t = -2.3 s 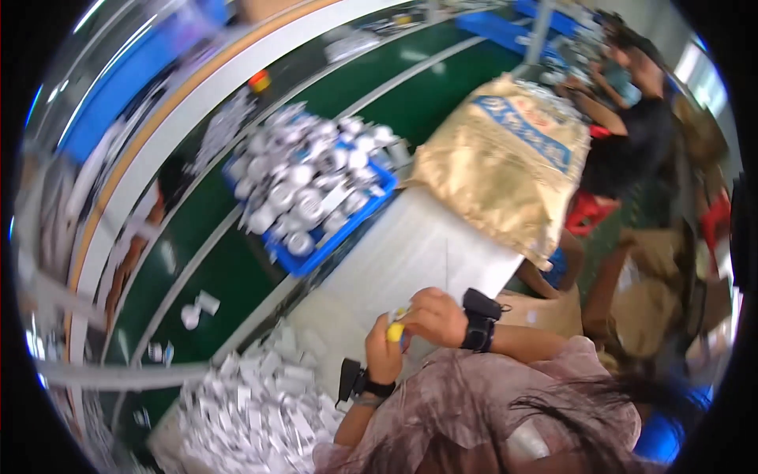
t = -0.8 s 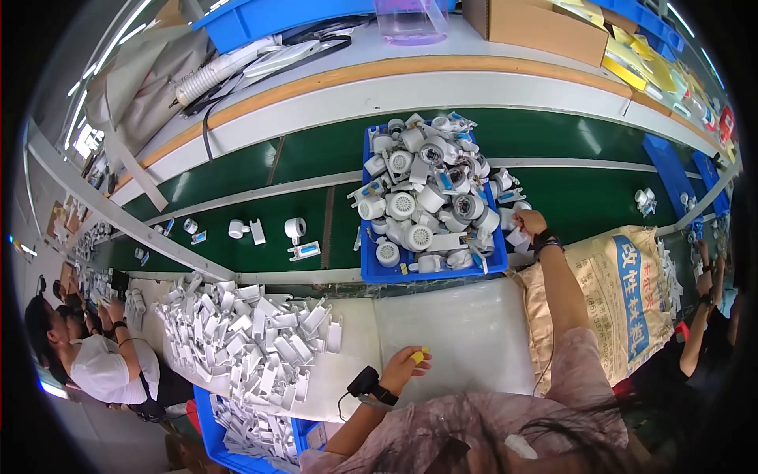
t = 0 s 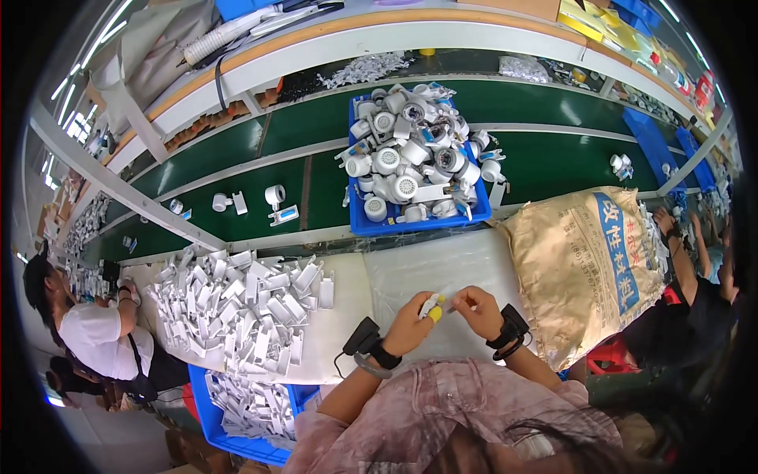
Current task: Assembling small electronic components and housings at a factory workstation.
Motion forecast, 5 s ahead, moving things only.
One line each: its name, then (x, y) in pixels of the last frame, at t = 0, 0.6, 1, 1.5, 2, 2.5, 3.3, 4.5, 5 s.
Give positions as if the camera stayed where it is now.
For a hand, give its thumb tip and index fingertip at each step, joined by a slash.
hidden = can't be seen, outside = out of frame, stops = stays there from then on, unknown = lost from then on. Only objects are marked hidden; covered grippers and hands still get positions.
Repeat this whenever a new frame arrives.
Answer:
white fan housing with blue battery: (436, 305) (415, 305) (414, 295) (411, 294) (427, 299) (432, 299) (432, 300) (278, 166) (278, 166)
left hand: (435, 313)/(436, 293) (421, 311)/(430, 293) (414, 305)/(421, 289) (414, 303)/(416, 287) (432, 319)/(430, 302) (436, 324)/(435, 306) (439, 322)/(441, 303) (402, 303)/(407, 297) (413, 298)/(428, 297)
right hand: (456, 301)/(450, 298) (454, 336)/(452, 337) (449, 308)/(453, 300) (446, 315)/(447, 311) (448, 316)/(447, 310) (447, 318)/(448, 312) (452, 316)/(452, 312) (507, 189)/(512, 181) (499, 179)/(502, 172)

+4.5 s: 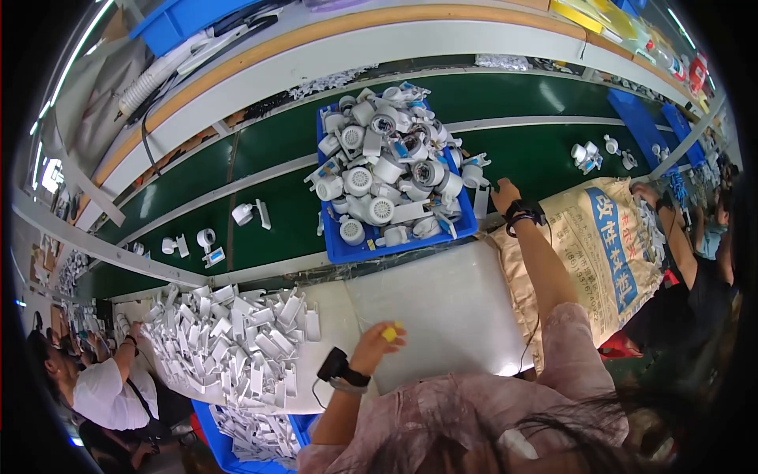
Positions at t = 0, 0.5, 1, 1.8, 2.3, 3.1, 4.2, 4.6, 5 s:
white fan housing with blue battery: (476, 184) (478, 191) (443, 346) (433, 376) (433, 384) (426, 363) (432, 355) stops
left hand: (390, 332)/(395, 324) (401, 326)/(416, 325) (441, 347)/(436, 326) (441, 365)/(446, 364) (426, 388)/(428, 377) (427, 347)/(437, 338) (431, 369)/(437, 346) (432, 368)/(437, 345) (437, 366)/(438, 344)
right hand: (492, 193)/(497, 184) (483, 185)/(486, 177) (454, 331)/(447, 321) (446, 363)/(441, 353) (447, 376)/(438, 372) (453, 349)/(457, 342) (447, 362)/(447, 358) stops

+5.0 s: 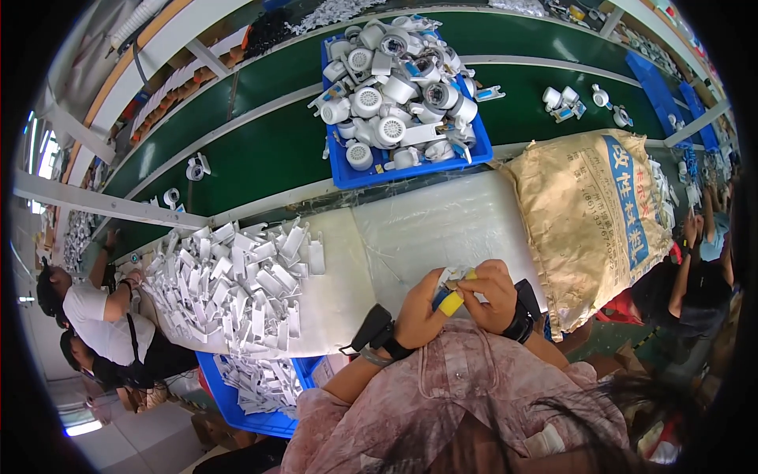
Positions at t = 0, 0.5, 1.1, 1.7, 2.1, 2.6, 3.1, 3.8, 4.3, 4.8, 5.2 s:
white fan housing with blue battery: (450, 282) (443, 278) (443, 280) (436, 278) (333, 212) (257, 170) stops
white fan housing with blue battery: (555, 103) (555, 103) (555, 103) (555, 103) (555, 103) (555, 103) (555, 103) (525, 112) (476, 209) (409, 280) (418, 275)
left hand: (452, 298)/(454, 273) (442, 285)/(443, 273) (444, 284)/(450, 274) (430, 280)/(435, 276) (302, 212)/(324, 205) (427, 248)/(430, 234) (498, 245)/(496, 221) (444, 229)/(454, 227) (464, 264)/(460, 232) (416, 269)/(432, 264) (432, 274)/(443, 268)
right hand: (460, 291)/(463, 284) (452, 288)/(454, 280) (453, 288)/(453, 278) (443, 283)/(441, 273) (455, 242)/(450, 245) (499, 143)/(491, 147) (486, 174)/(484, 166) (514, 122)/(510, 118) (493, 245)/(482, 229) (456, 293)/(461, 293) (458, 280)/(462, 272)

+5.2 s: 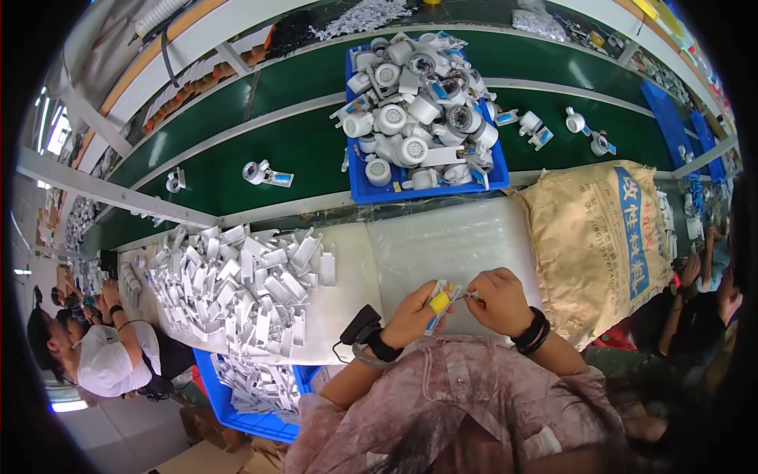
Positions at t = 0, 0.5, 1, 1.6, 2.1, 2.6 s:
white fan housing with blue battery: (439, 303) (443, 300) (448, 299) (451, 296) stops

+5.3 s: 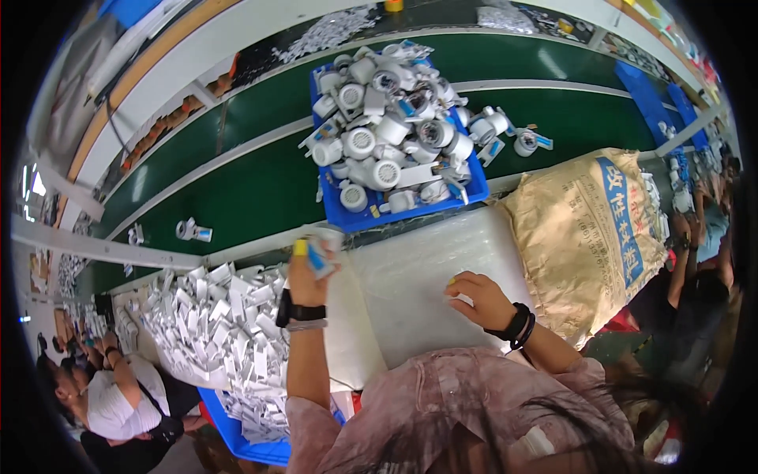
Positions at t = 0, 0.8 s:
white fan housing with blue battery: (320, 250) (253, 160)
left hand: (303, 248)/(321, 245) (397, 304)/(405, 300)
right hand: (455, 300)/(454, 290) (489, 151)/(496, 153)

